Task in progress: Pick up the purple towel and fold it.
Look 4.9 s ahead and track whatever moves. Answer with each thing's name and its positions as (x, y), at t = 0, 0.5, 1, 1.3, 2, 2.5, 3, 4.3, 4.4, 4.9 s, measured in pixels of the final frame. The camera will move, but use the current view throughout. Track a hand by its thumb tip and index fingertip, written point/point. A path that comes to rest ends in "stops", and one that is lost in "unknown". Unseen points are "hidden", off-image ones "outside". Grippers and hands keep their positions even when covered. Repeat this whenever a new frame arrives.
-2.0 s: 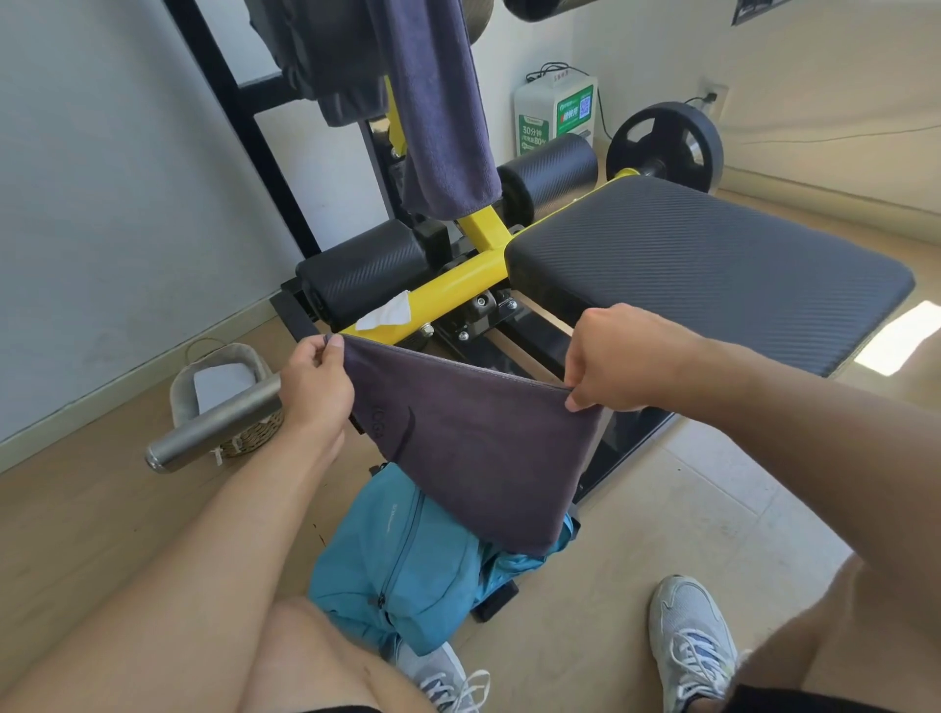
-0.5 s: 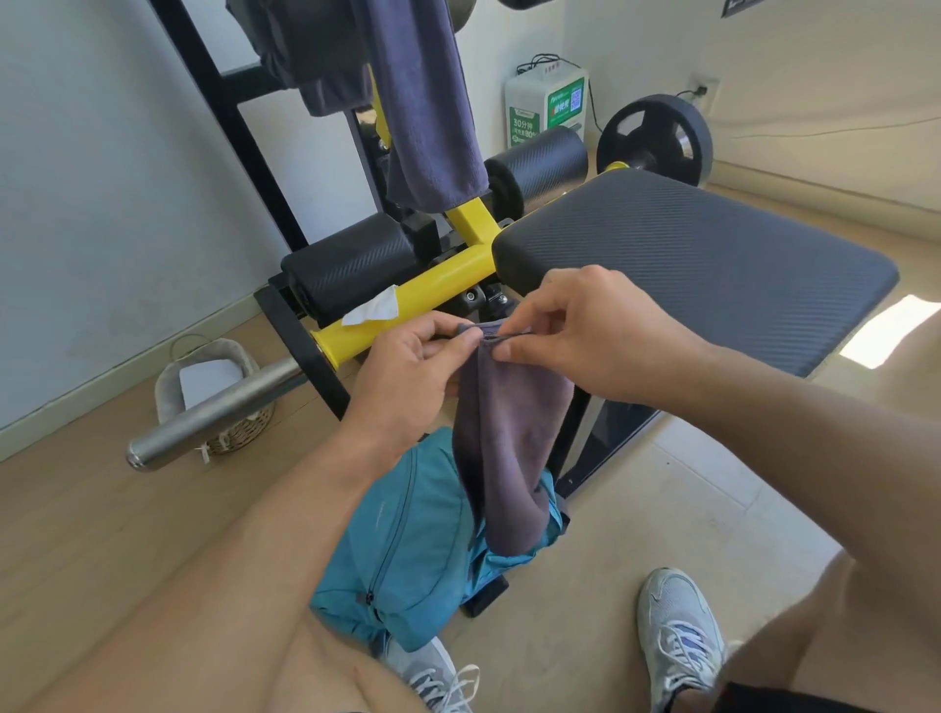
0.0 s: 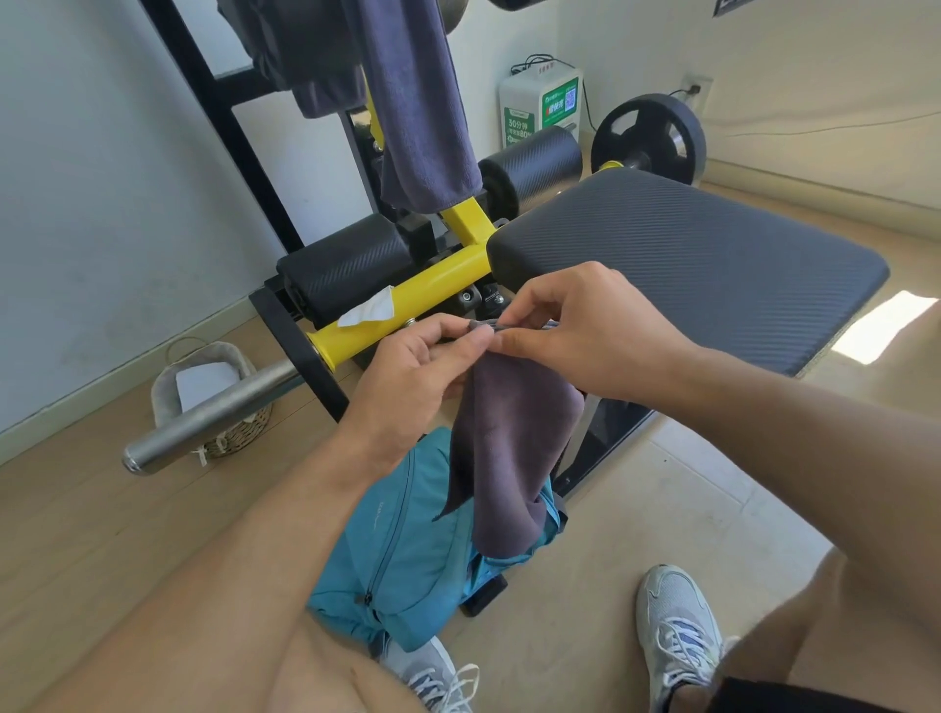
purple towel: (510, 434) (496, 441) (527, 407) (530, 419) (472, 420) (474, 429) (478, 452) (473, 452) (469, 447) (452, 440)
left hand: (485, 333)/(500, 339) (461, 335)/(466, 334) (449, 347)/(456, 344) (443, 336)/(459, 344) (464, 388)/(458, 331) (444, 356)/(457, 330) (446, 360)/(465, 359) (455, 327)/(455, 356) (451, 322)/(449, 355) (440, 319)/(440, 340)
right hand: (485, 335)/(498, 335) (495, 379)/(527, 361) (533, 354)/(538, 309) (542, 370)/(550, 347) (490, 544)/(433, 492) (487, 440)/(508, 360) (498, 406)/(500, 387) (493, 412)/(485, 412) (497, 400)/(493, 380) (471, 408)/(478, 409)

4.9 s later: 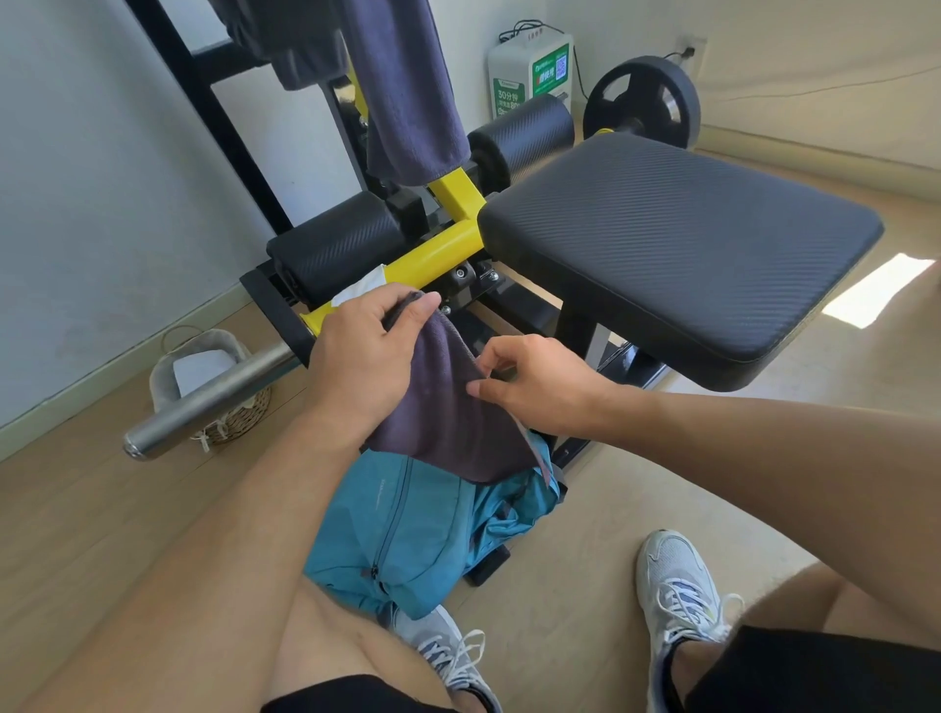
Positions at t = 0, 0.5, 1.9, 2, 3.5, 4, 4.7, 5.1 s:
purple towel: (448, 412) (452, 404) (447, 409) (446, 408) (453, 397) (450, 401) (454, 390) (491, 424)
left hand: (431, 291)/(432, 312) (430, 297)/(437, 315) (420, 294)/(420, 315) (422, 295)/(423, 316) (385, 275)/(390, 302) (332, 275)/(340, 316) (394, 297)/(382, 338) (521, 323)/(519, 341)
right hand: (467, 380)/(474, 381) (480, 383)/(490, 370) (476, 383)/(488, 370) (477, 388)/(483, 366) (507, 415)/(501, 396) (509, 424)/(496, 390) (531, 385)/(530, 364) (536, 378)/(521, 337)

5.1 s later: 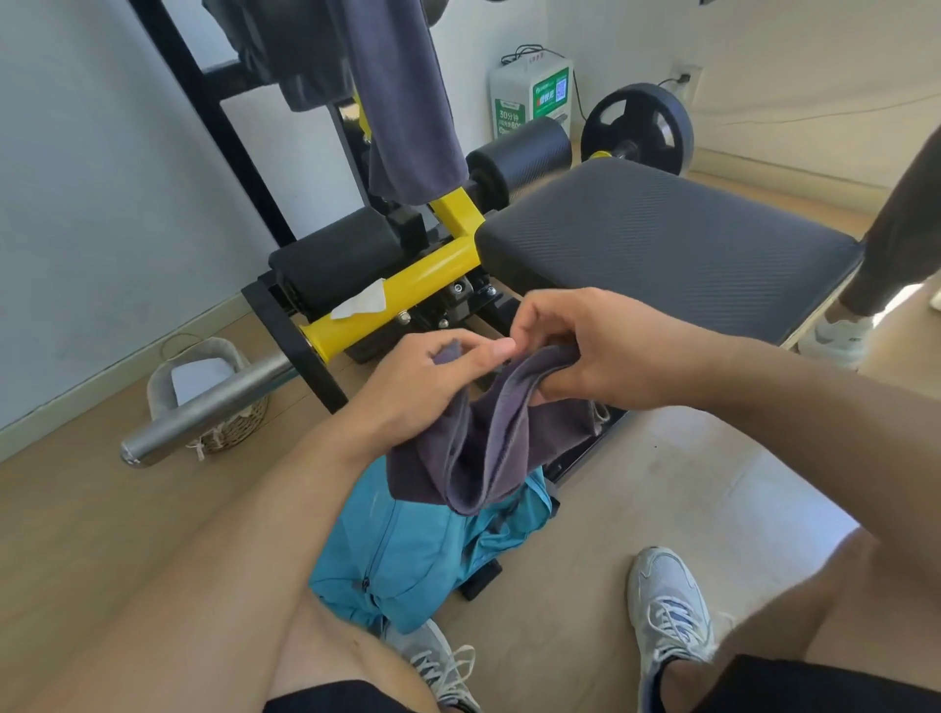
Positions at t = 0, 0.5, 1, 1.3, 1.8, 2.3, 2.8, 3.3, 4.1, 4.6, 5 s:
purple towel: (482, 438) (500, 417) (480, 424) (483, 428) (489, 435) (481, 444) (467, 432) (475, 450) (480, 451) (474, 435) (477, 441)
left hand: (513, 341)/(512, 357) (501, 336)/(514, 360) (495, 341)/(502, 353) (502, 337)/(511, 355) (507, 358)/(510, 364) (499, 359)/(503, 366) (489, 356)/(484, 360) (496, 365)/(512, 376) (497, 350)/(513, 368) (489, 357)/(498, 363) (503, 365)/(502, 373)
right hand: (527, 394)/(513, 353) (530, 334)/(545, 320) (515, 348)/(513, 339) (515, 345)/(519, 339) (523, 363)/(515, 340) (518, 365)/(516, 351) (516, 369)/(514, 359) (509, 369)/(509, 359) (508, 356)/(497, 354) (526, 345)/(511, 343) (520, 353)/(518, 349)

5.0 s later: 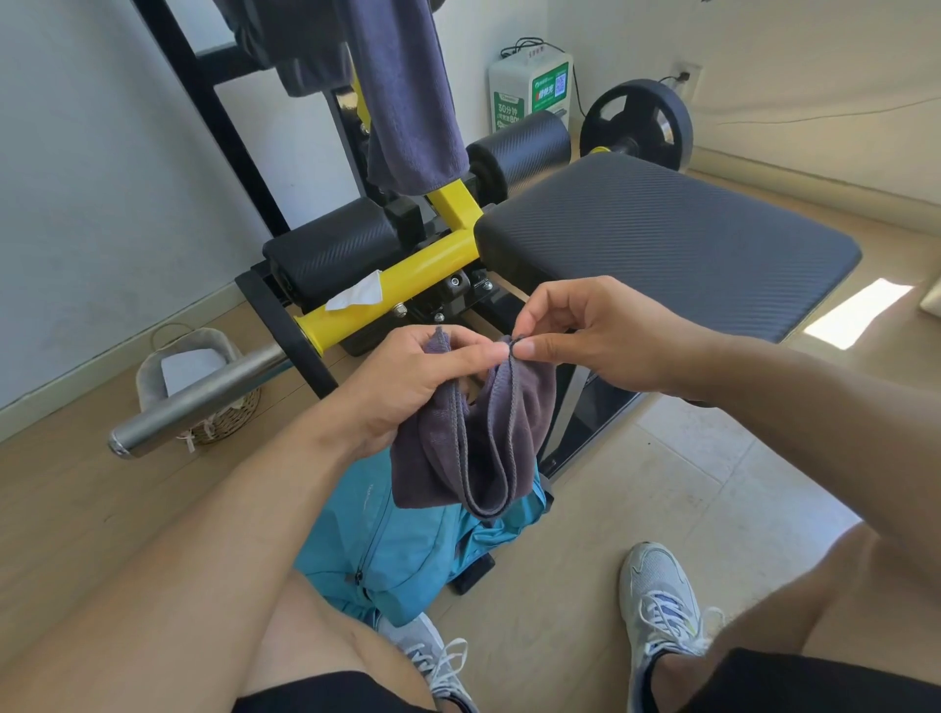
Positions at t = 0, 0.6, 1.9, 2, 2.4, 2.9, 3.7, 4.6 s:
purple towel: (475, 435) (481, 426) (502, 345) (508, 356) (499, 410) (493, 395) (471, 376) (472, 387)
left hand: (503, 358)/(501, 366) (496, 348)/(486, 356) (370, 309)/(368, 314) (400, 304)/(409, 308) (456, 317)/(460, 323) (442, 323)/(437, 316) (416, 324)/(412, 316) (438, 332)/(437, 319)
right hand: (520, 346)/(518, 343) (527, 320)/(527, 339) (594, 218)/(609, 237) (574, 229)/(589, 241) (469, 330)/(479, 314) (476, 357)/(476, 309) (516, 363)/(503, 360) (458, 408)/(468, 357)

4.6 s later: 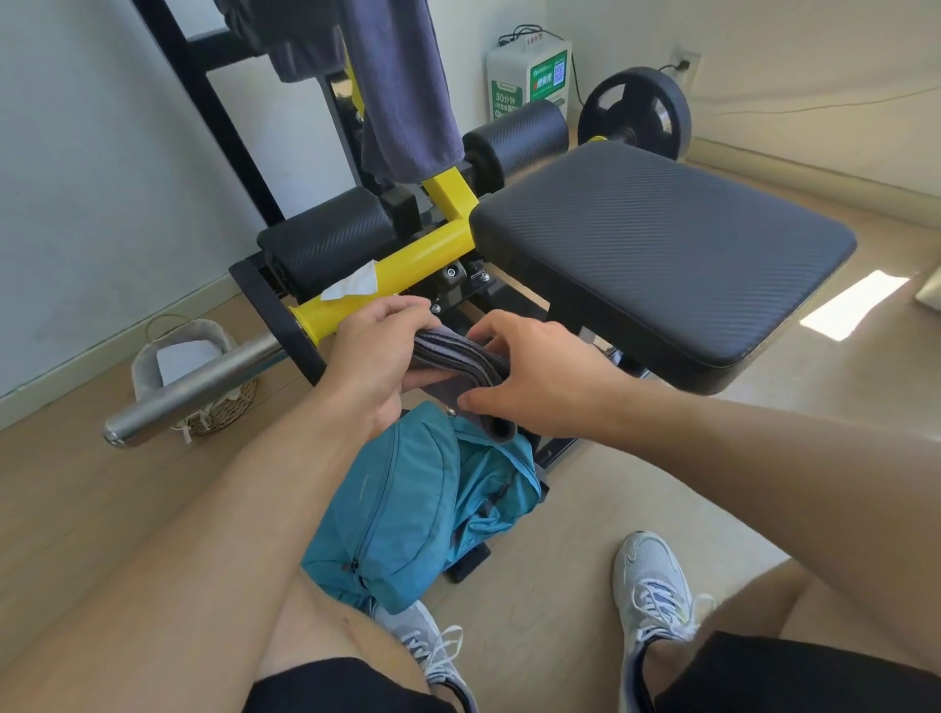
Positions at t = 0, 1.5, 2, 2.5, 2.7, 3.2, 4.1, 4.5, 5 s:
purple towel: (466, 376) (497, 417) (524, 402) (521, 424) (518, 415) (486, 394) (485, 394) (483, 407) (508, 385)
left hand: (432, 321)/(432, 308) (479, 372)/(501, 371) (518, 432)/(512, 371) (498, 392)/(512, 390) (495, 374)/(491, 368) (481, 370)/(455, 354) (469, 349)/(447, 339) (492, 350)/(474, 344) (463, 366)/(471, 357)
right hand: (451, 397)/(462, 345) (515, 375)/(513, 355) (511, 369)/(514, 318) (537, 429)/(518, 369) (527, 392)/(527, 370) (555, 334)/(550, 337) (555, 363)/(560, 354) (486, 428)/(489, 361) (515, 338)/(517, 343)

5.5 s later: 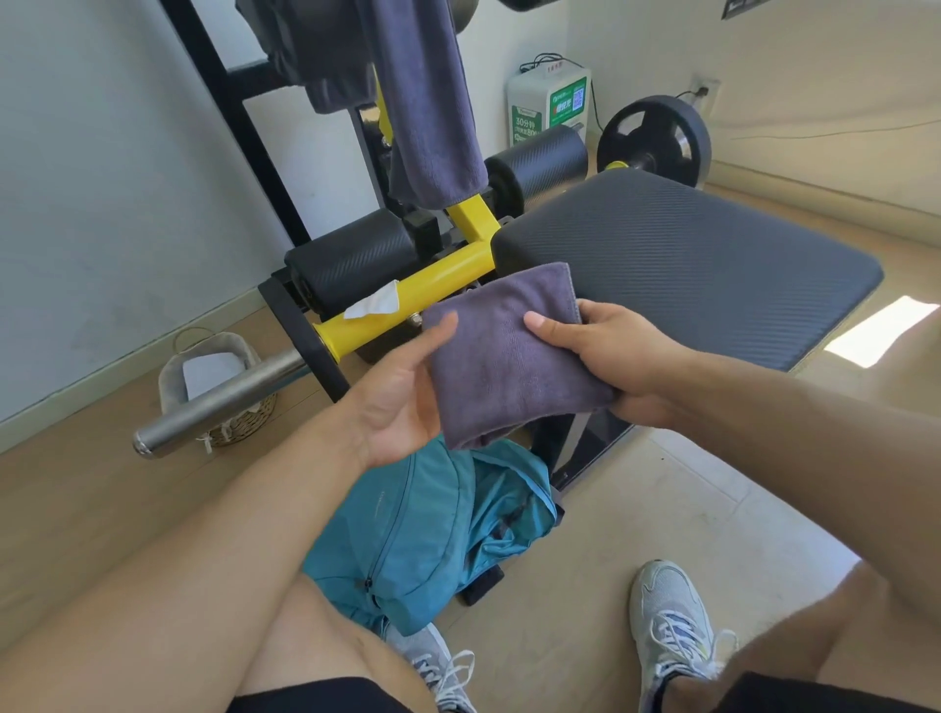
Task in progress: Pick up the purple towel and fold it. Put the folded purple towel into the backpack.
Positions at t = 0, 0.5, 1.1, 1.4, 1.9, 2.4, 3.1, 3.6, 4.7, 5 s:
purple towel: (510, 356) (501, 385) (490, 401) (505, 403) (493, 423) (494, 422) (509, 445) (505, 456) (444, 484) (431, 496)
teal backpack: (422, 526) (422, 526) (422, 526) (422, 526) (422, 526) (422, 526) (429, 503) (421, 508) (358, 527) (367, 509)
left hand: (463, 321)/(487, 342) (481, 366)/(487, 367) (480, 336)/(525, 370) (492, 392)/(498, 393) (475, 392)/(479, 382) (459, 378)/(451, 386) (451, 550)/(468, 493) (410, 557)/(418, 542) (368, 493)/(379, 485) (372, 494)/(385, 483)
right hand: (522, 320)/(522, 323) (519, 387)/(536, 344) (464, 404)/(490, 387) (511, 413)/(502, 396) (477, 413)/(474, 376) (495, 412)/(494, 396) (510, 438)/(500, 416) (510, 440)/(500, 433) (450, 470)/(449, 447) (430, 499)/(453, 467)

